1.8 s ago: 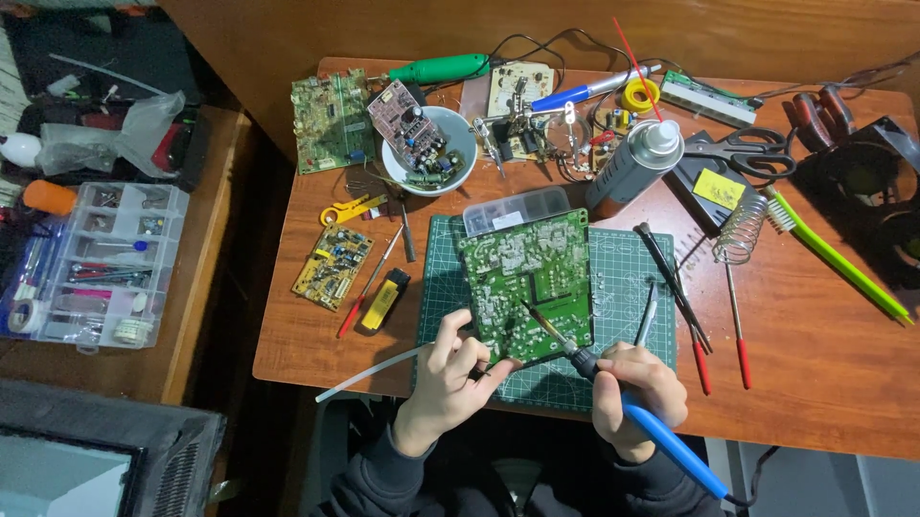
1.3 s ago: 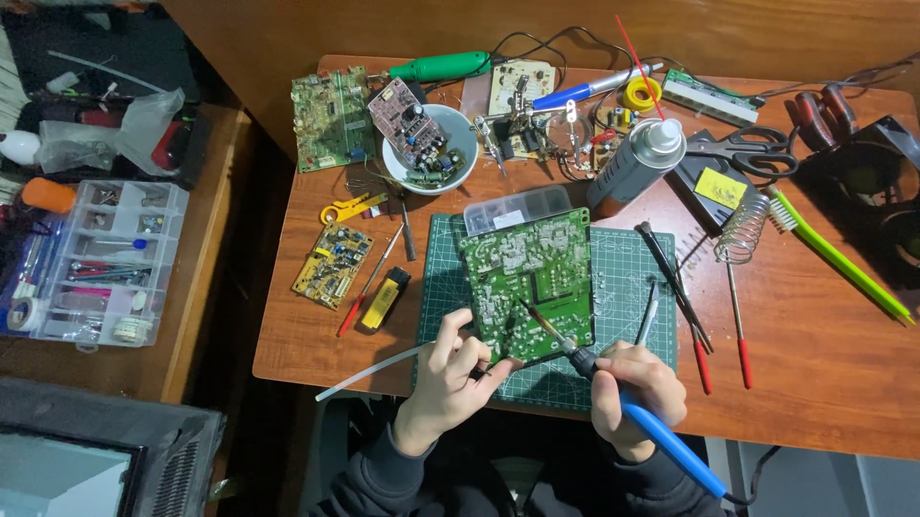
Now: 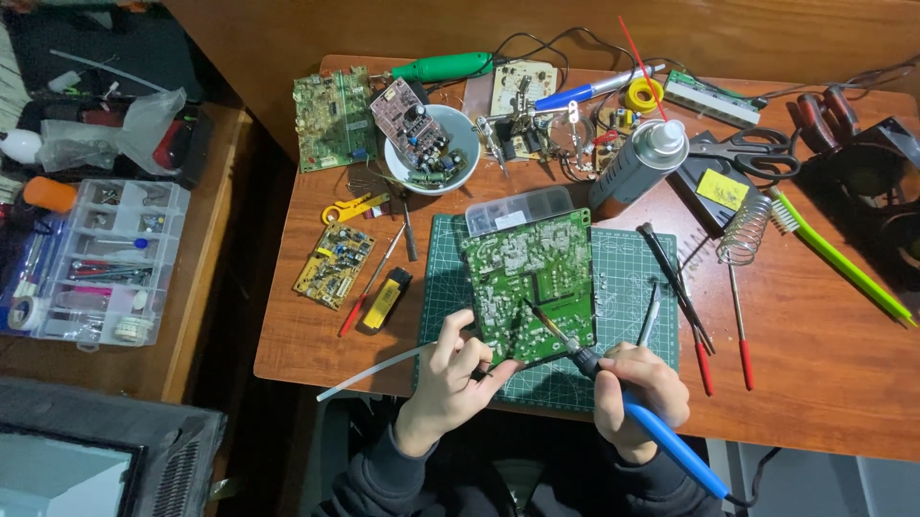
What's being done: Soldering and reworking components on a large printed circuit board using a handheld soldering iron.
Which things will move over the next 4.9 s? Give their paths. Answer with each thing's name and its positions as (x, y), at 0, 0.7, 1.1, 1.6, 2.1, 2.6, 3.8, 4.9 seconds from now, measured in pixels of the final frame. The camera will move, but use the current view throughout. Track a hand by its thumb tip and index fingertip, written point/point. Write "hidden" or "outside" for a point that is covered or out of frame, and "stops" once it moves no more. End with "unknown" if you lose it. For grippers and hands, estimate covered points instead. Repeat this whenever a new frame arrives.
blue-handled soldering iron: (628, 402) (628, 400) (628, 401) (618, 404) (610, 405) stops
right hand: (605, 368)/(605, 368) (602, 366)/(604, 366) (606, 367)/(604, 369) (592, 376)/(593, 369) (584, 377)/(585, 374) stops

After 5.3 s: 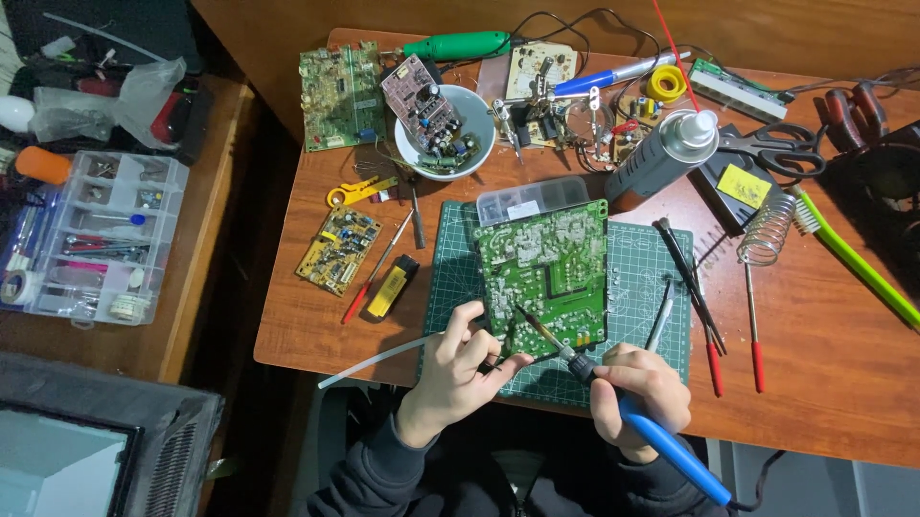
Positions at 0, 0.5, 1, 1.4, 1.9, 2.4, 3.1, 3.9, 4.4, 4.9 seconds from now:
blue-handled soldering iron: (624, 409) (629, 412) (633, 412) (632, 410) (630, 410) (629, 410) (645, 400) (620, 393) (611, 392) (607, 391)
left hand: (525, 356)/(486, 361) (525, 358)/(488, 361) (524, 358)/(487, 363) (524, 356)/(485, 364) (527, 359)/(487, 361) (527, 360)/(487, 360) (518, 347)/(486, 343) (486, 322)/(466, 319) (460, 317)/(483, 290) (494, 321)/(484, 288)
right hand: (597, 377)/(600, 377) (605, 380)/(605, 379) (614, 378)/(611, 378) (613, 379)/(610, 377) (608, 376)/(606, 377) (608, 377)/(606, 373) (627, 366)/(621, 364) (593, 354)/(596, 366) (580, 354)/(585, 362) (576, 358)/(582, 363)

